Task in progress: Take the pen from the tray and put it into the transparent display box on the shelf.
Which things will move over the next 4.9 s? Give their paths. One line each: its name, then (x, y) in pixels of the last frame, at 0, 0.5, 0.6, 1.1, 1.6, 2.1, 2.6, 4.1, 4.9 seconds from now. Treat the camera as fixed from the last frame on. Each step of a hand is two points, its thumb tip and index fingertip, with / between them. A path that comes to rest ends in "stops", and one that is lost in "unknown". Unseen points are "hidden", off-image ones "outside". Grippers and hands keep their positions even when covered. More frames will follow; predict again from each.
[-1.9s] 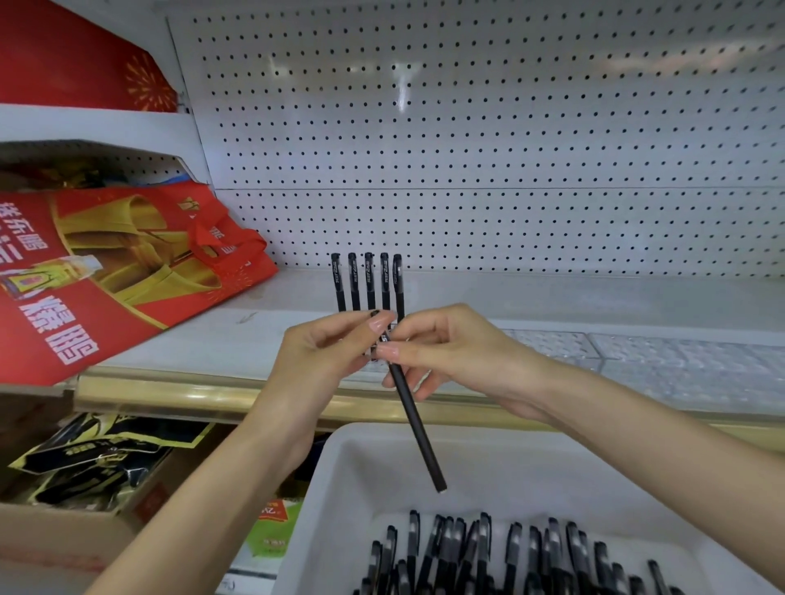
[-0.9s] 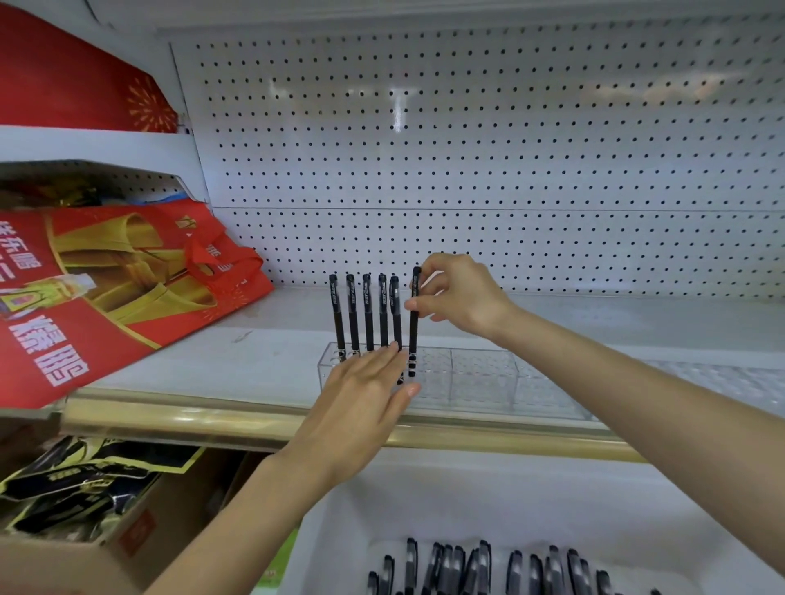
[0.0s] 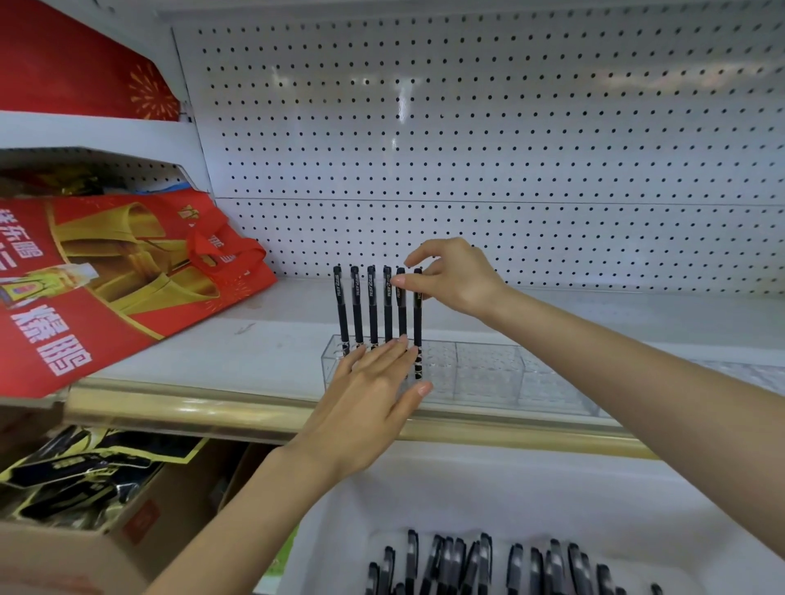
black gel pen: hidden hidden hidden hidden hidden hidden hidden outside (577, 496)
black gel pen: hidden hidden hidden hidden hidden hidden hidden outside (440, 433)
left hand: (427, 378)/(420, 335) (434, 386)/(422, 338) (438, 389)/(421, 338) (476, 454)/(453, 367) outside/(547, 517) outside outside (549, 562)/(559, 563) (429, 383)/(436, 359)
right hand: (386, 276)/(403, 268) (392, 274)/(402, 275) (396, 273)/(403, 274) (450, 300)/(452, 279) outside/(555, 552) outside outside/(577, 559) (620, 593)/(614, 587) (558, 439)/(519, 424)

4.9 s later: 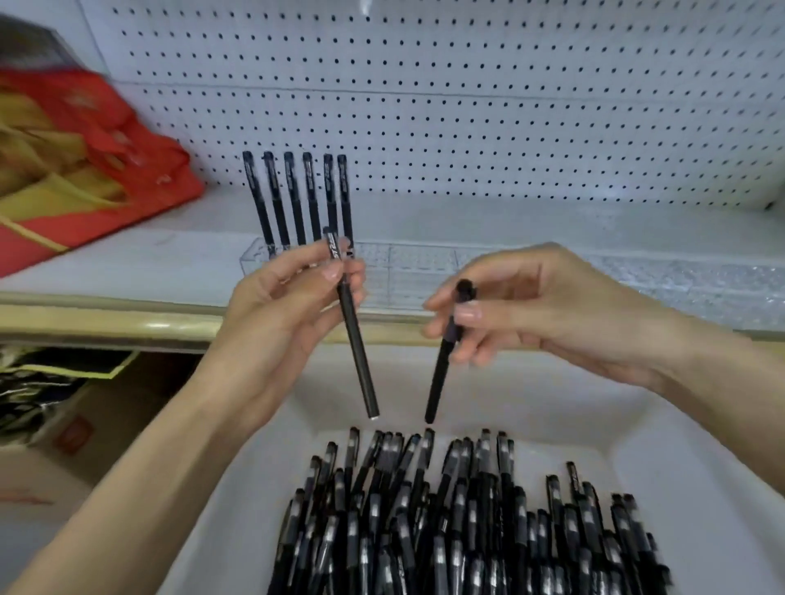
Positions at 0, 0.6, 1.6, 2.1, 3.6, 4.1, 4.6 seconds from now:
black gel pen: (446, 351) (395, 178) (370, 227) (364, 226) stops
black gel pen: (352, 324) (288, 274) (300, 292) (350, 318) (385, 228) (386, 226) (378, 230)
left hand: (340, 272)/(349, 247) (270, 213)/(285, 204) (276, 232)/(298, 232) (344, 258)/(359, 256) (394, 299)/(372, 239) (395, 283)/(372, 249) (482, 389)/(446, 326)
right hand: (462, 316)/(429, 307) (384, 132)/(403, 128) (355, 202)/(368, 187) (339, 211)/(348, 229) (370, 195)/(388, 194) (375, 200)/(393, 207) (466, 376)/(452, 313)

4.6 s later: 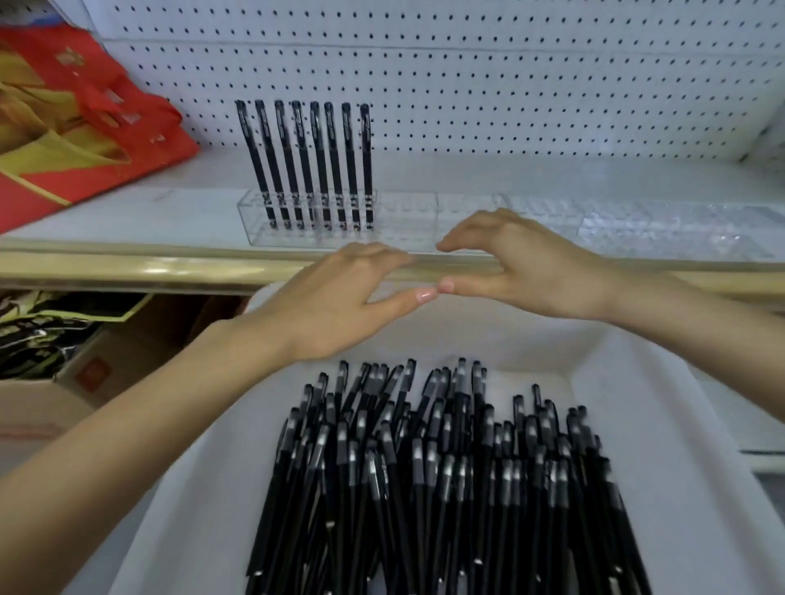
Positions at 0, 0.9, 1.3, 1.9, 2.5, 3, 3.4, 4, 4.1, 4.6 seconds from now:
black gel pen: hidden hidden hidden (477, 514) (479, 514) (478, 480) (484, 447) (480, 449) (480, 433) (431, 182)
black gel pen: hidden hidden hidden hidden (420, 486) (420, 479) (423, 471) (426, 466) (427, 453) (374, 257)
left hand: (447, 290)/(423, 252) (453, 475)/(435, 451) (450, 480)/(439, 454) (453, 438)/(444, 408) (435, 422)/(432, 421) (436, 436)/(439, 418) (441, 416)/(436, 422) (441, 427)/(444, 410) (437, 409)/(438, 397) (372, 207)/(378, 218)
right hand: (436, 284)/(428, 242) (470, 468)/(458, 388) (472, 463)/(461, 412) (471, 440)/(477, 424) (463, 439)/(491, 434) (466, 418)/(479, 416) (478, 407)/(481, 398) (470, 413)/(468, 394) (472, 399)/(471, 381) (442, 136)/(449, 118)

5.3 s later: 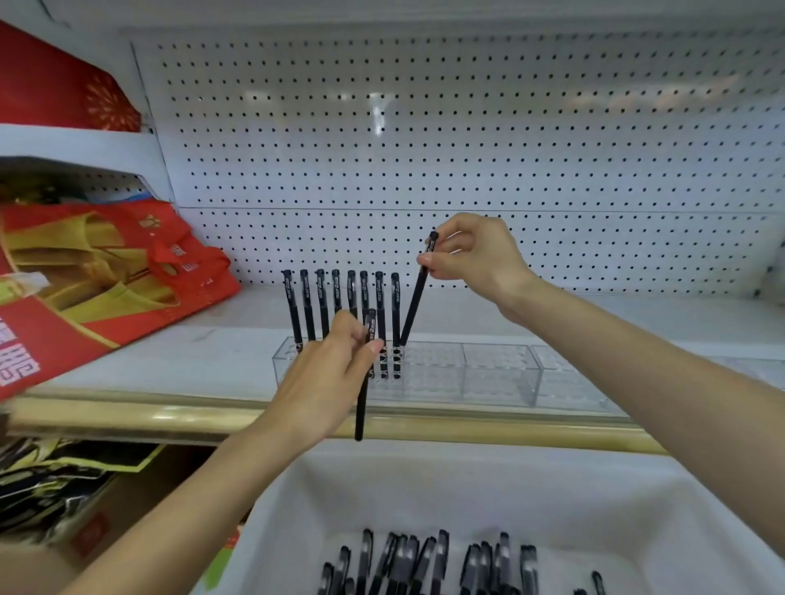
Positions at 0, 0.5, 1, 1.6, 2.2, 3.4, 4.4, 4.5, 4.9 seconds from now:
black gel pen: (418, 288) (415, 325) stops
black gel pen: (364, 377) (361, 390) (362, 389) (403, 372) (445, 326) (435, 299) (427, 325) stops
left hand: (379, 333)/(363, 351) (379, 346)/(360, 360) (378, 342)/(359, 357) (401, 320)/(401, 329) (387, 301)/(407, 323) (414, 374)/(413, 353) (414, 380)/(413, 355) stops
right hand: (418, 259)/(434, 246) (410, 298)/(421, 287) (404, 304)/(417, 295) (420, 337)/(422, 343) (429, 326)/(430, 324) (425, 300)/(440, 291) (415, 332)/(433, 325) stops

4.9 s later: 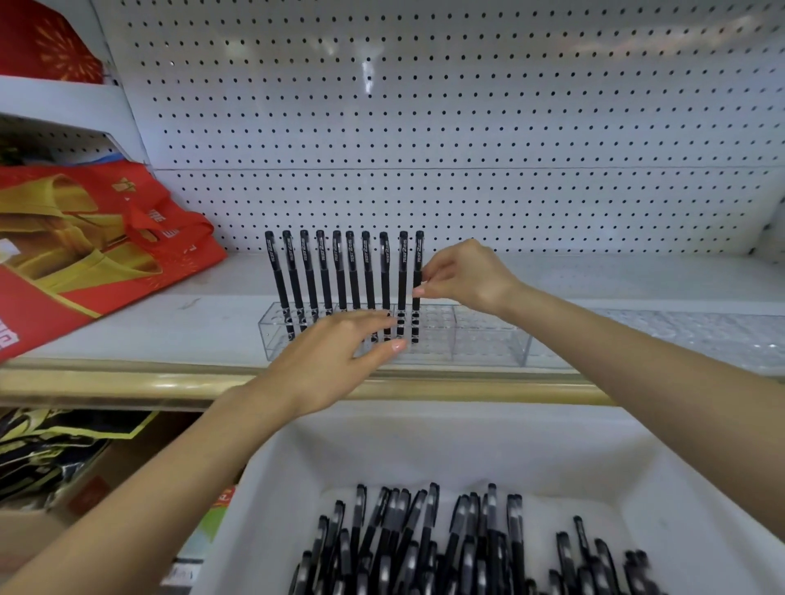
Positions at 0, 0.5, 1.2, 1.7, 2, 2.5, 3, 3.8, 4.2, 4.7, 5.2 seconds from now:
black gel pen: hidden hidden hidden hidden hidden hidden outside (495, 381) (453, 256) (445, 261) (432, 288)
black gel pen: hidden hidden hidden outside outside outside outside (411, 453) (386, 362) (390, 350) (378, 349)
left hand: (406, 341)/(401, 314) (465, 461)/(464, 396) outside outside outside outside/(499, 573) (487, 560)/(486, 552) (407, 405)/(413, 390) (375, 311)/(383, 308) (388, 311)/(394, 305) (374, 295)/(388, 295)
right hand: (410, 294)/(421, 281) (480, 408)/(470, 359) outside outside outside outside outside (524, 332)/(510, 312) (455, 218)/(469, 207) (444, 229)/(455, 221) (422, 259)/(436, 254)

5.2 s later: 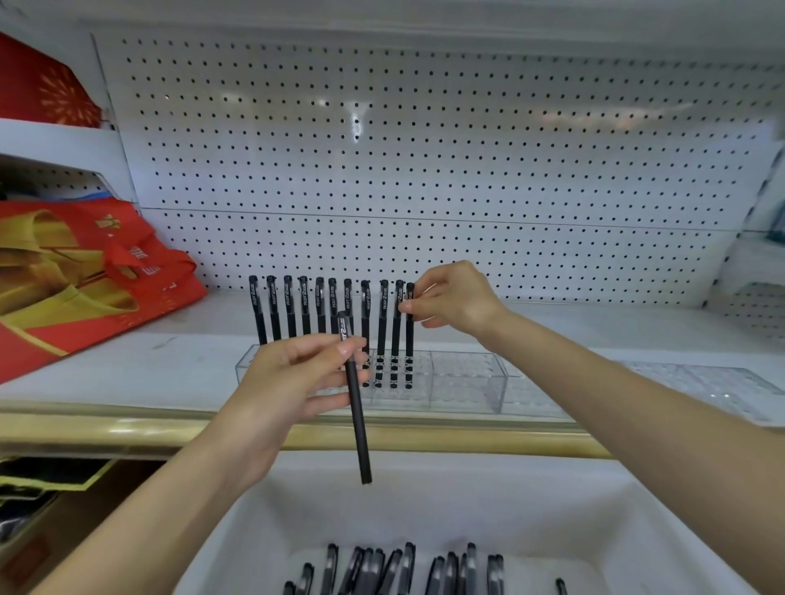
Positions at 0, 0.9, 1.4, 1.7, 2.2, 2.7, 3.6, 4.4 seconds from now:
black gel pen: (355, 397) (401, 398) (451, 350) (470, 301) (442, 297) (430, 325) (427, 335) (428, 339)
left hand: (352, 344)/(367, 343) (387, 346)/(385, 350) (380, 322)/(400, 341) (423, 373)/(422, 358) (402, 384)/(415, 360) (401, 383)/(415, 359) (401, 383)/(414, 362) (433, 421)/(433, 374)
right hand: (401, 307)/(414, 302) (405, 391)/(403, 401) (446, 363)/(449, 348) (461, 314)/(492, 227) (441, 284)/(448, 234) (429, 291)/(429, 265) (426, 308)/(430, 274) (455, 356)/(455, 319)

